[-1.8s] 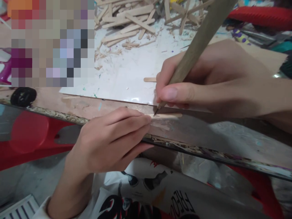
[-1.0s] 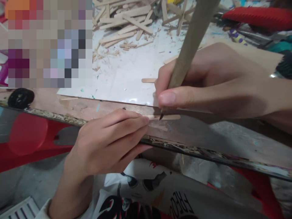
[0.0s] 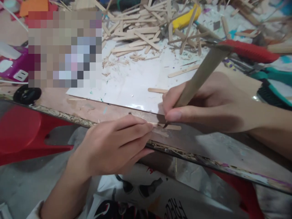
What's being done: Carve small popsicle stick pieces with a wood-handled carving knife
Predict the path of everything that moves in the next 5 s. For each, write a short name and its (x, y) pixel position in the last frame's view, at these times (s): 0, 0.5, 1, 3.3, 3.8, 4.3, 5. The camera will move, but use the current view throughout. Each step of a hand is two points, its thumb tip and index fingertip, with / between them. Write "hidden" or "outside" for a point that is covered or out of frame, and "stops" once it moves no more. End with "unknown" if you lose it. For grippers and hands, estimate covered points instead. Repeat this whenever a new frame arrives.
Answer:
wood-handled carving knife: (195, 83) (195, 85) (188, 89) (184, 141) (192, 150) (200, 143) (210, 133)
notched popsicle stick: (160, 126) (160, 125) (158, 126) (164, 133) (165, 132) stops
left hand: (153, 142)/(154, 132) (150, 140)/(151, 141) (146, 138)/(153, 143) (151, 159)/(162, 152) (155, 162)/(158, 153) (149, 154)/(155, 148) (152, 160)/(151, 150)
right hand: (160, 116)/(170, 121) (162, 116)/(166, 121) (167, 121)/(166, 124) (169, 138)/(169, 138) (169, 139)/(165, 146) unknown

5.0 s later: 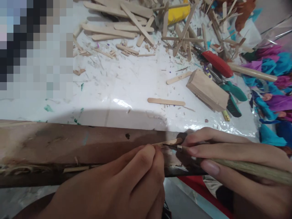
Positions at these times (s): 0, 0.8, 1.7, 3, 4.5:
wood-handled carving knife: (226, 163) (220, 150) (221, 152) hidden (228, 156)
left hand: (157, 185)/(152, 170) (153, 174)/(157, 162) (159, 177)/(159, 169) (161, 179)/(157, 171) (166, 186)/(157, 177)
right hand: (191, 157)/(186, 152) (184, 146)/(183, 142) (186, 152)/(188, 144) unknown

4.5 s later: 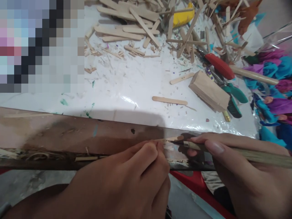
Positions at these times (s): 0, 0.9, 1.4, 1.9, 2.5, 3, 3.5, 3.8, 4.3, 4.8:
wood-handled carving knife: (228, 151) (229, 170) (230, 159) (230, 162) (231, 160) (230, 163) (229, 171) (230, 157) (231, 163) (229, 158)
left hand: (169, 178)/(160, 171) (162, 176)/(162, 166) (155, 171)/(158, 165) (174, 183)/(173, 168) (155, 173)/(156, 168) (156, 172)/(158, 169) (157, 171)/(159, 165) (160, 171)/(159, 160) (157, 174)/(158, 168) (159, 173)/(159, 163)
right hand: (197, 135)/(194, 139) (188, 144)/(190, 149) (194, 139)/(193, 141) (191, 139)/(192, 141) (194, 139)/(193, 139) (191, 139)/(193, 141) (187, 150)/(192, 147) (196, 141)/(188, 141) (190, 142)/(191, 146) (195, 138)/(191, 143)

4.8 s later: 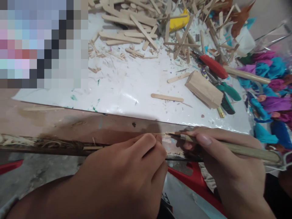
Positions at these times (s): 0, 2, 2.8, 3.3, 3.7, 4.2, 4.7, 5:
wood-handled carving knife: (219, 146) (217, 151) (207, 145) (206, 144) stops
left hand: (157, 159)/(158, 154) (151, 165)/(156, 154) (152, 166)/(157, 155) (152, 164)/(157, 154) (152, 163)/(157, 154) (158, 166)/(157, 157) (164, 164)/(158, 155) (163, 165)/(158, 155)
right hand: (190, 130)/(187, 135) (204, 149)/(192, 138) (201, 144)/(189, 134) (199, 144)/(187, 133) (200, 145)/(187, 134) (198, 143)/(188, 130) (199, 141)/(183, 130) (197, 140)/(179, 136)

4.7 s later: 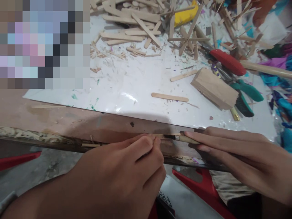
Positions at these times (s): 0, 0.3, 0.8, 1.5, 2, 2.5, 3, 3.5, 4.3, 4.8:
wood-handled carving knife: (212, 147) (212, 148) (212, 147) (212, 161) (210, 164) (206, 168) (201, 173) (200, 174) (197, 159) (196, 157)
notched popsicle stick: (160, 136) (160, 136) (160, 136) (161, 135) (161, 135) (161, 135) (161, 134) (155, 131) stops
left hand: (161, 168)/(158, 157) (159, 169)/(157, 158) (159, 168)/(156, 160) (156, 170)/(157, 159) (156, 168)/(157, 158) (157, 166)/(158, 155) (160, 167)/(160, 152) (160, 165)/(158, 153) (149, 164)/(157, 143) (145, 162)/(157, 142)
right hand: (205, 145)/(185, 133) (203, 145)/(182, 139) (202, 145)/(186, 134) (205, 157)/(191, 137) (205, 160)/(189, 140) (204, 161)/(204, 143) (197, 157)/(195, 141) (189, 154)/(189, 136) (188, 152)/(181, 135) (188, 150)/(183, 135)

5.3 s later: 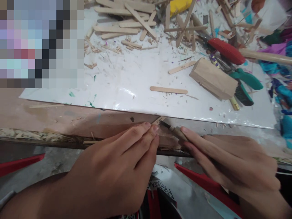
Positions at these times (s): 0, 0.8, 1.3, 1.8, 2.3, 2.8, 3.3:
left hand: (142, 154)/(160, 135) (144, 155)/(159, 134) (147, 155)/(159, 134) (149, 154)/(160, 135) (152, 151)/(158, 135) stops
right hand: (187, 142)/(190, 124) (188, 138)/(182, 119) (184, 137)/(175, 122) (184, 137)/(178, 120) (184, 137)/(176, 121) (186, 139)/(187, 121) (187, 138)/(179, 119)

